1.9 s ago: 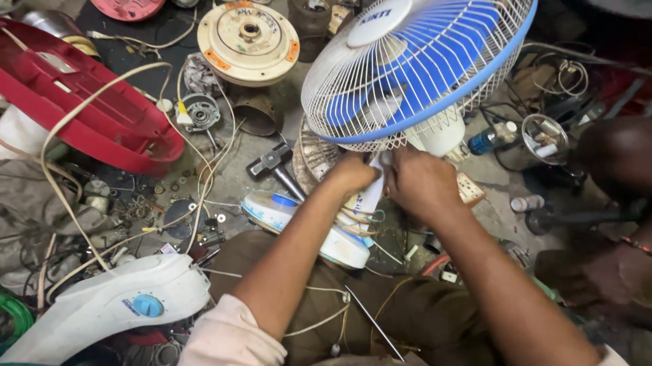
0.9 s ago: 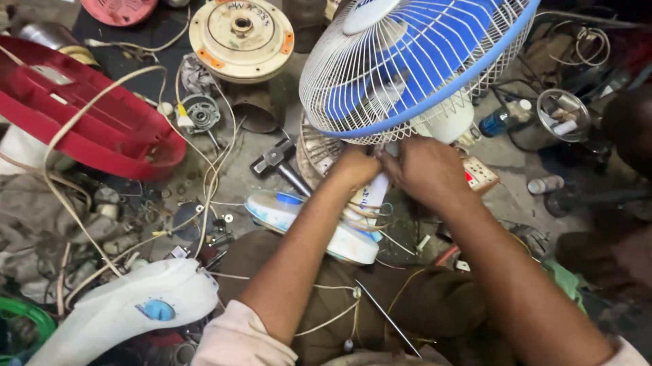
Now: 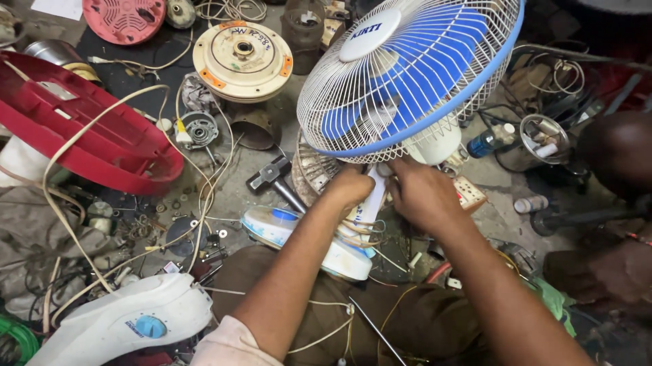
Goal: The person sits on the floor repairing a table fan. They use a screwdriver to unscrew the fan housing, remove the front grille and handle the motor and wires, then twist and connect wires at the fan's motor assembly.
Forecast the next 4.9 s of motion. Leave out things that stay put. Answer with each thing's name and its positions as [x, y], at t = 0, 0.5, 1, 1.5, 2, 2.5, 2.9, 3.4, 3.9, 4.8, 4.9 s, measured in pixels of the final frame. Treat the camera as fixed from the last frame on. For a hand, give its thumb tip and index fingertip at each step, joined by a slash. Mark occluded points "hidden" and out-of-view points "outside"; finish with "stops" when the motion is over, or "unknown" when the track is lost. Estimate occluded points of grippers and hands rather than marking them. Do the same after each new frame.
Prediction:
blue and white table fan: [389, 122] [388, 118] [383, 125] [387, 120] [389, 120] [390, 117] [389, 119] [390, 122] [384, 116] [392, 12] [386, 19]
white vented motor cover: [435, 141] [438, 140] [432, 143] [437, 142] [441, 142] [443, 140] [439, 140] [441, 142] [432, 140] [518, 15] [495, 33]
left hand: [370, 186]/[375, 171] [373, 181]/[377, 165] [371, 186]/[376, 161] [372, 185]/[375, 162] [373, 183]/[375, 159] [374, 181]/[375, 153] [374, 181]/[376, 153] [373, 182]/[378, 162] [397, 177]/[380, 153] [412, 117]/[400, 81] [411, 119]/[398, 77]
right hand: [379, 177]/[391, 169] [374, 169]/[396, 176] [499, 188]/[493, 182] [378, 173]/[394, 171] [381, 173]/[392, 181] [391, 178]/[397, 179] [378, 165]/[406, 180] [381, 171]/[404, 183] [466, 137]/[452, 143] [550, 49]/outside [528, 63]/outside

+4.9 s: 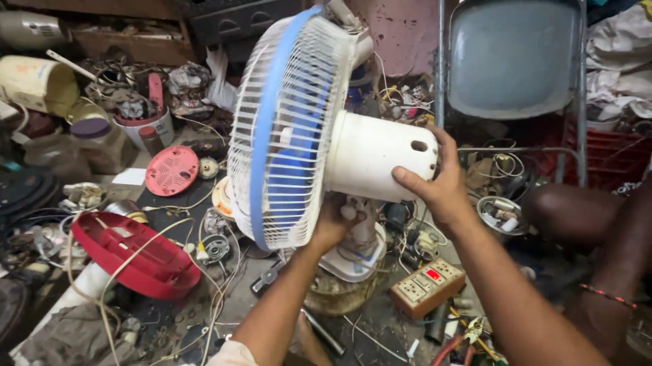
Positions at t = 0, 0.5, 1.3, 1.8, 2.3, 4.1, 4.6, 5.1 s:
blue and white table fan: [326, 158] [336, 182] [332, 168] [337, 169] [341, 176] hidden [332, 177] [327, 155]
white vented motor cover: [383, 158] [408, 181] [397, 173] [399, 177] [408, 182] hidden [396, 177] [409, 180]
left hand: [368, 216]/[353, 188] [377, 243]/[345, 223] [380, 224]/[360, 208] [373, 231]/[350, 211] [370, 227]/[354, 214] unknown
right hand: [401, 171]/[432, 126] [416, 203]/[444, 153] [408, 184]/[443, 149] [409, 191]/[446, 156] [450, 179]/[450, 155] outside unknown

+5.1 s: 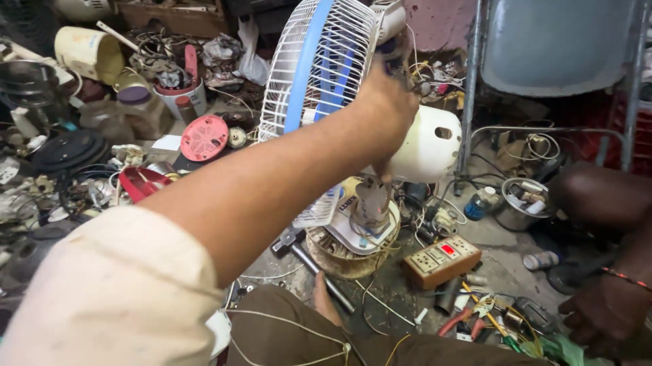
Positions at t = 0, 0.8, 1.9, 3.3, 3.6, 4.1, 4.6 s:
blue and white table fan: [344, 117] [342, 115] [339, 112] [344, 104] [341, 110] [337, 153] [340, 137]
white vented motor cover: [424, 144] [424, 151] [424, 150] [429, 150] [442, 157] [417, 157] [450, 197]
small yellow-handled screwdriver: hidden hidden hidden [382, 172] [419, 172] [473, 172] hidden
left hand: [379, 180]/[399, 100] [405, 185]/[399, 112] [411, 186]/[398, 112] [436, 162]/[409, 124] [457, 174]/[432, 126] [402, 20]/outside [361, 39]/[355, 5]
right hand: [412, 357]/[411, 350] [369, 188]/[367, 183] [372, 193]/[371, 191] [392, 181]/[390, 172] [368, 158]/[354, 153] [448, 187]/[477, 134] [452, 246]/[529, 203]

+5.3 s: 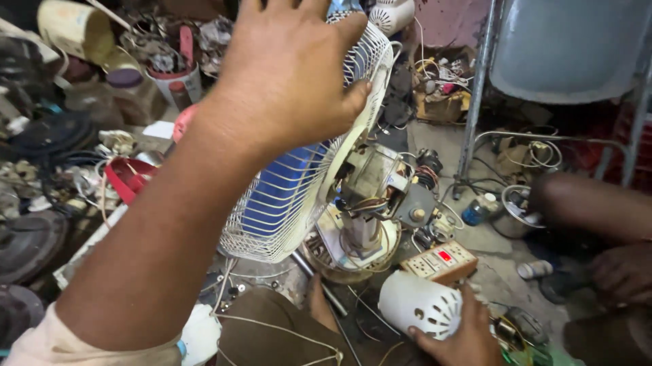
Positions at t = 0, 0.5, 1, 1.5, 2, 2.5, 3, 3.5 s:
blue and white table fan: [321, 171] [298, 177] [270, 184] [269, 187] [261, 183] [298, 198] [302, 193] [348, 169]
white vented motor cover: [421, 306] [395, 314] [384, 308] stops
small yellow-handled screwdriver: hidden hidden hidden hidden hidden [454, 282] [455, 282] [478, 275]
right hand: [417, 333]/[470, 283] [393, 349]/[419, 281] [385, 339]/[405, 287] [446, 261]/[449, 243] [426, 248]/[442, 218] [417, 282]/[434, 241] [418, 280]/[435, 240] [441, 265]/[462, 229]

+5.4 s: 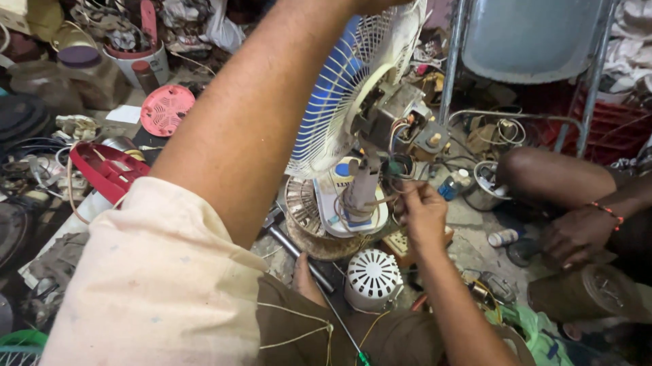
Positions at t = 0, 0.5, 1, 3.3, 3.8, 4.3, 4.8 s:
blue and white table fan: hidden hidden [360, 109] [364, 115] [355, 90] [353, 94] [352, 97]
right hand: [404, 184]/[399, 190] [385, 207]/[388, 203] [384, 205]/[386, 201] [398, 179]/[388, 181] [390, 166]/[385, 172] [407, 164]/[395, 175] [409, 168]/[400, 181]

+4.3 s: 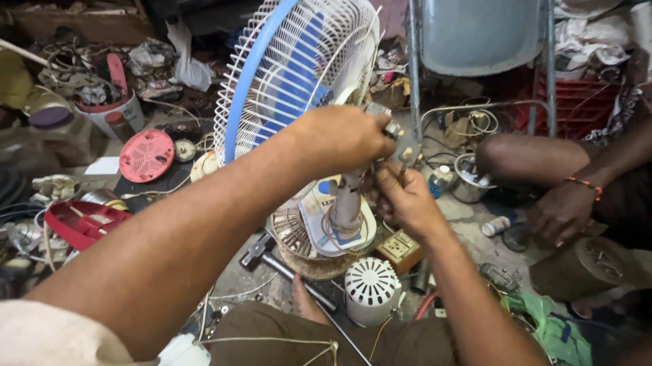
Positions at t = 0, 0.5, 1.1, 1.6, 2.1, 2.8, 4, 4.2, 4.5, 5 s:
blue and white table fan: [316, 112] [315, 114] [317, 116] [316, 131] [310, 145] [272, 121] [241, 144] [259, 164] stops
left hand: [367, 161]/[377, 155] [377, 151]/[391, 150] [370, 150]/[384, 141] [360, 128]/[394, 79] [263, 221]/[226, 177] [198, 164]/[201, 134] [249, 215]/[188, 187] [234, 245]/[177, 218] [177, 268]/[113, 243] [250, 230]/[230, 202]
right hand: [380, 170]/[371, 183] [382, 174]/[378, 188] [377, 197]/[381, 189] [403, 184]/[423, 162] [396, 190]/[417, 141] [349, 157]/[373, 111] [426, 303]/[424, 290] [411, 321]/[406, 306] [411, 334]/[405, 321] [408, 302]/[402, 290]

